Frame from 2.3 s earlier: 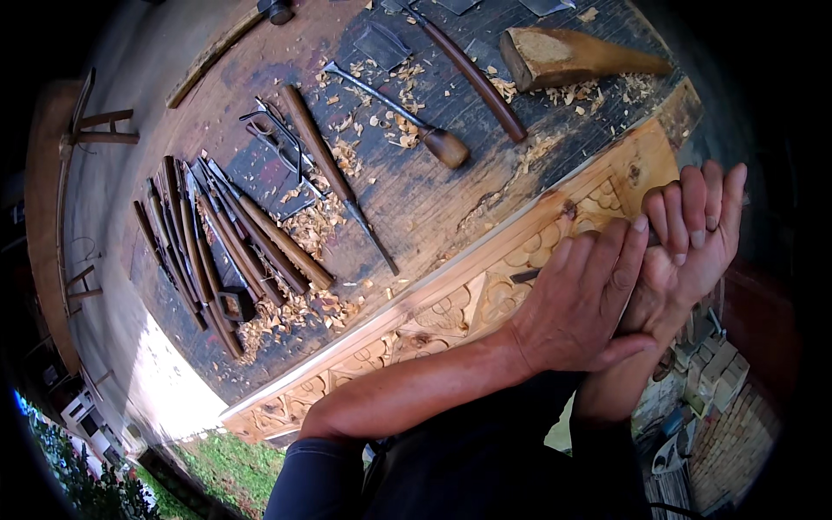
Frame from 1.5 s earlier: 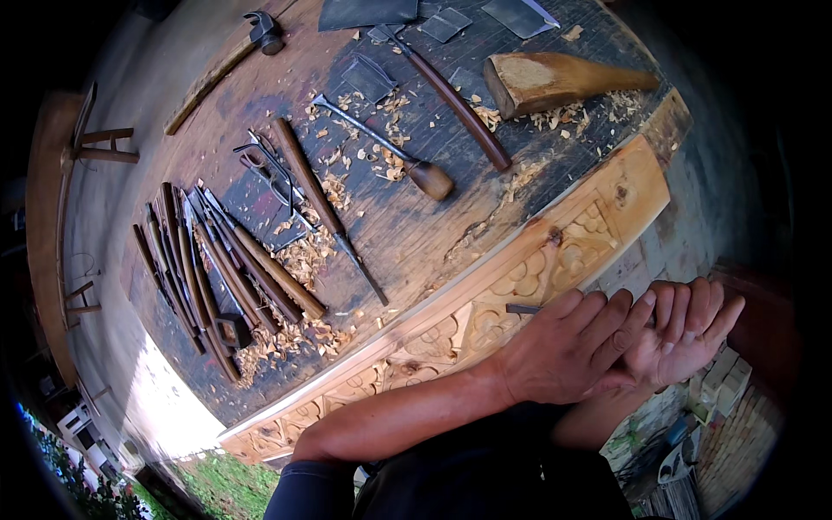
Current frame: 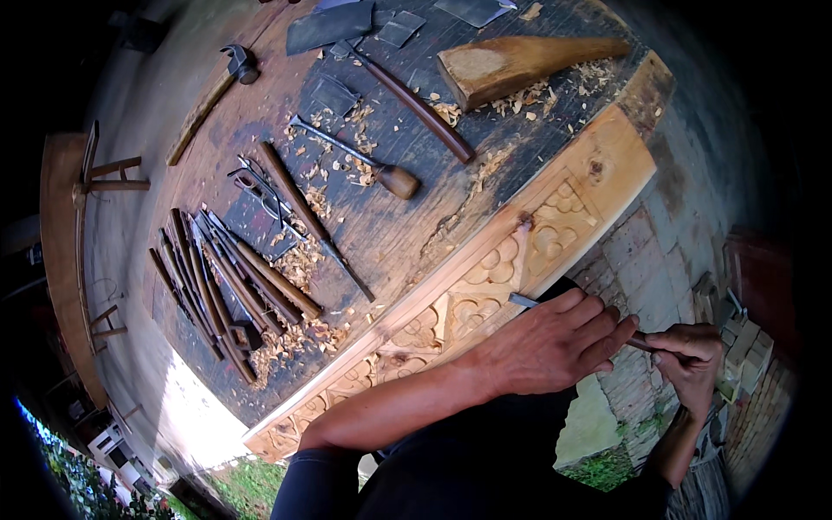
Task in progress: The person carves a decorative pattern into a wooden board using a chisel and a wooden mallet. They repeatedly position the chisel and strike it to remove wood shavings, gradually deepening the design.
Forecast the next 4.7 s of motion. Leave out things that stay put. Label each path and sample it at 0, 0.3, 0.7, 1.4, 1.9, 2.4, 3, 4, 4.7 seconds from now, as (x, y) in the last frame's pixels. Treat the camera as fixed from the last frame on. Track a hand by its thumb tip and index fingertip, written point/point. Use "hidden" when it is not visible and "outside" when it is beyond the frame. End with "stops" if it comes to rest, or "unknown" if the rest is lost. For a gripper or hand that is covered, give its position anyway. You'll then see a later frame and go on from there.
flat chisel with dark wooden handle: (632, 338) (634, 334) (635, 334) (631, 327) (624, 325) (617, 334) (614, 325) (622, 327) (615, 288)
left hand: (598, 371)/(631, 319) (599, 369)/(634, 315) (599, 367)/(634, 314) (596, 357)/(628, 309) (598, 351)/(619, 307) (602, 360)/(614, 311) (601, 339)/(604, 305) (609, 348)/(608, 304) (616, 314)/(603, 268)
right hand: (651, 357)/(651, 338) (656, 350)/(652, 332) (657, 348)/(654, 332) (653, 338)/(650, 325) (642, 333)/(638, 321) (641, 346)/(633, 331) (639, 334)/(632, 318) (653, 338)/(642, 320) (654, 289)/(639, 276)

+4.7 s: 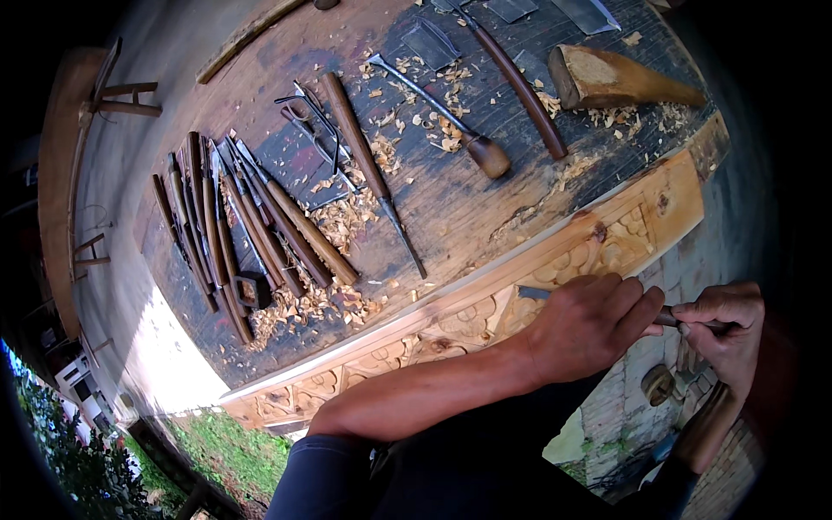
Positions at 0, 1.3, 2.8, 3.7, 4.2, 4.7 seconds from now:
flat chisel with dark wooden handle: (655, 315) (660, 350) (658, 325) (650, 364) (646, 359) (641, 367)
left hand: (651, 338)/(652, 295) (640, 361)/(656, 325) (647, 345)/(652, 308) (618, 361)/(648, 335) (633, 369)/(647, 333) (627, 375)/(639, 342)
right hand: (684, 324)/(678, 309) (677, 367)/(680, 349) (677, 337)/(675, 322) (660, 381)/(663, 367) (656, 375)/(660, 360) (651, 381)/(655, 368)

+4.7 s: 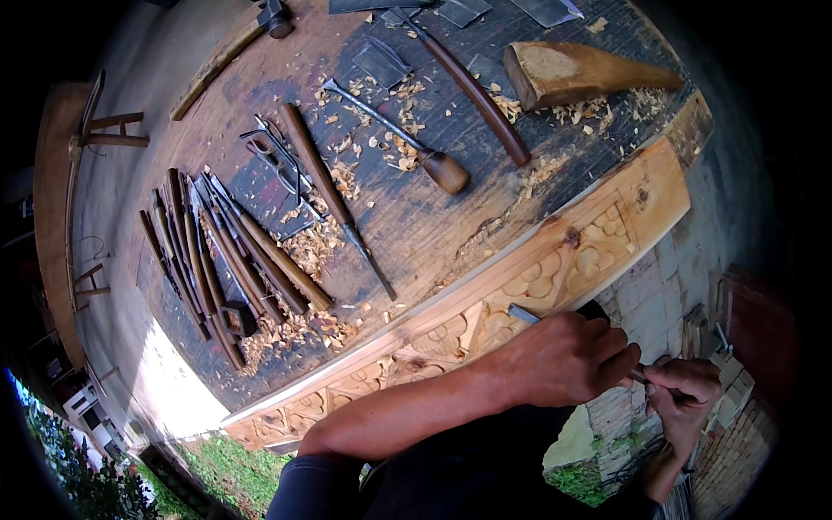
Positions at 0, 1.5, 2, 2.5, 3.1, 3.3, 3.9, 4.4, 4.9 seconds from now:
flat chisel with dark wooden handle: (633, 370) (631, 374) (629, 368) (632, 368) (624, 360) (638, 367) (649, 392) (636, 378) (234, 381)
left hand: (618, 381)/(628, 347) (614, 389)/(619, 356) (616, 379)/(616, 351) (617, 378)/(621, 347) (616, 372)/(617, 342) (620, 378)/(625, 343) (633, 395)/(644, 359) (548, 417)/(554, 371) (497, 374)/(509, 351)
right hand: (646, 383)/(648, 370) (643, 384)/(644, 374) (643, 377)/(643, 368) (646, 378)/(645, 367) (645, 369)/(645, 360) (649, 375)/(651, 365) (672, 433)/(674, 394) (691, 413)/(693, 376) (254, 391)/(227, 379)

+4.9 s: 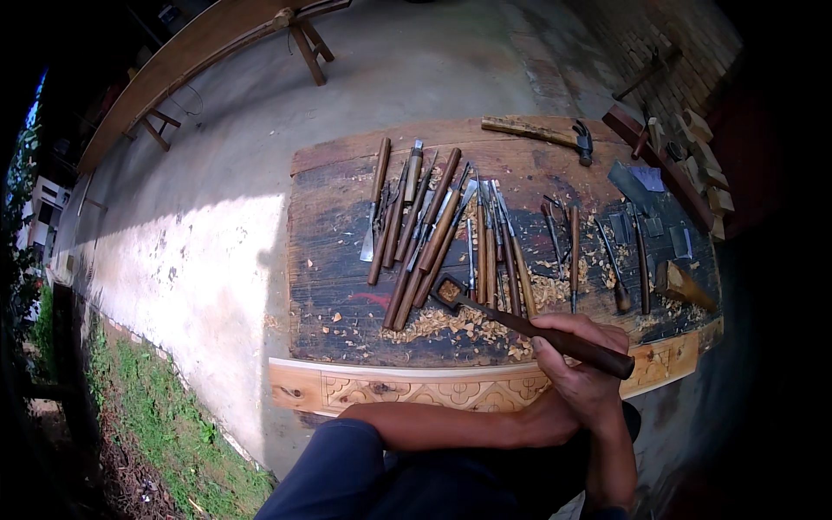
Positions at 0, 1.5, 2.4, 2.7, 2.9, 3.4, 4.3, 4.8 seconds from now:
flat chisel with dark wooden handle: (526, 326) (563, 401) (575, 395) (575, 394) (577, 392) (583, 389) (582, 396) (579, 394)
left hand: (590, 416)/(602, 403) (554, 331)/(571, 386) (564, 350)/(567, 398) (572, 372)/(569, 394) (575, 380)/(570, 392) (586, 379)/(584, 385) (571, 367)/(576, 393) (576, 387)/(568, 389)
right hand: (535, 341)/(538, 320) (515, 407)/(523, 404) (533, 395)/(538, 411) (529, 393)/(537, 403) (540, 389)/(540, 402) (545, 383)/(550, 396) (542, 399)/(551, 416) (550, 394)/(553, 402)

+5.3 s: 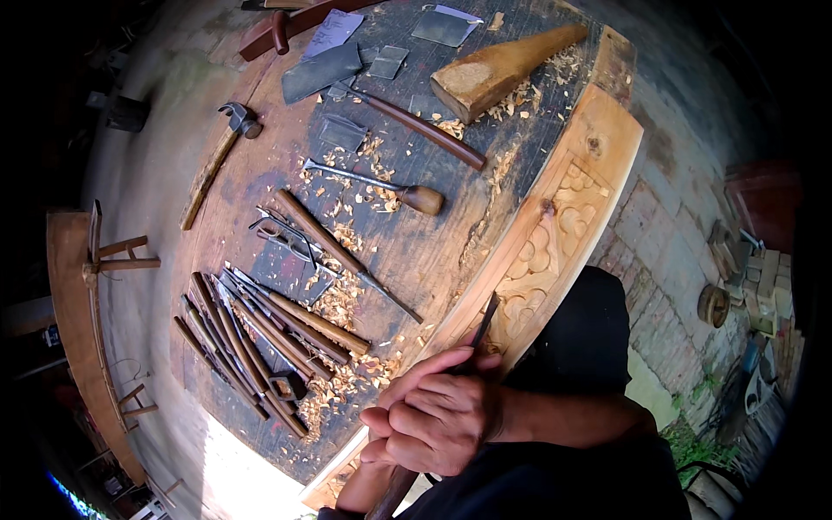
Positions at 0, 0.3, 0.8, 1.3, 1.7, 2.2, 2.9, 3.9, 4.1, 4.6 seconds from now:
flat chisel with dark wooden handle: (450, 380) (488, 400) (679, 240) (631, 252) (619, 258) (614, 256) (609, 255) (600, 245) (599, 243) (601, 306)
left hand: (422, 371)/(460, 358) (446, 420)/(481, 377) (623, 396)/(578, 288) (616, 358)/(559, 246) (621, 371)/(560, 248) (621, 368)/(563, 248) (627, 355)/(563, 249) (631, 339)/(555, 244) (630, 338)/(551, 243) (623, 388)/(557, 272)
right hand: (369, 443)/(394, 421) (390, 448)/(435, 441) (743, 195)/(702, 167) (717, 198)/(679, 199) (713, 187)/(687, 251) (697, 178)/(680, 245) (688, 173)/(674, 237) (671, 153)/(663, 218) (668, 146)/(659, 213) (707, 212)/(678, 290)

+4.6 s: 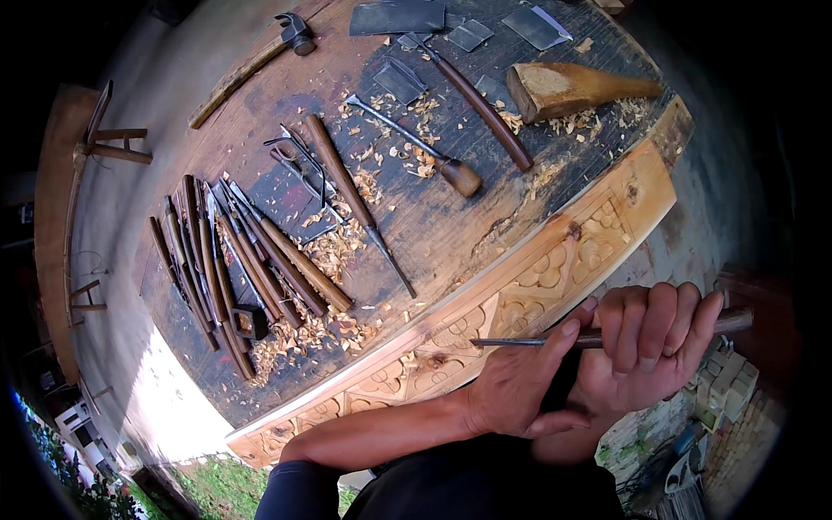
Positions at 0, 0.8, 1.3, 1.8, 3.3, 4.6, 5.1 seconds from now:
flat chisel with dark wooden handle: (598, 338) (615, 295) (611, 293) (720, 324) (447, 399) (438, 403) (442, 391)
left hand: (586, 421)/(569, 293) (594, 392)/(577, 270) (595, 393)/(573, 275) (512, 413)/(518, 367) (461, 374)/(482, 347) (404, 389)/(456, 342) (370, 399)/(459, 352)
right hand: (716, 292)/(672, 348) (708, 249)/(679, 302) (698, 247)/(670, 300) (741, 306)/(730, 270) (351, 473)/(404, 460) (346, 463)/(397, 456) (345, 444)/(395, 444)

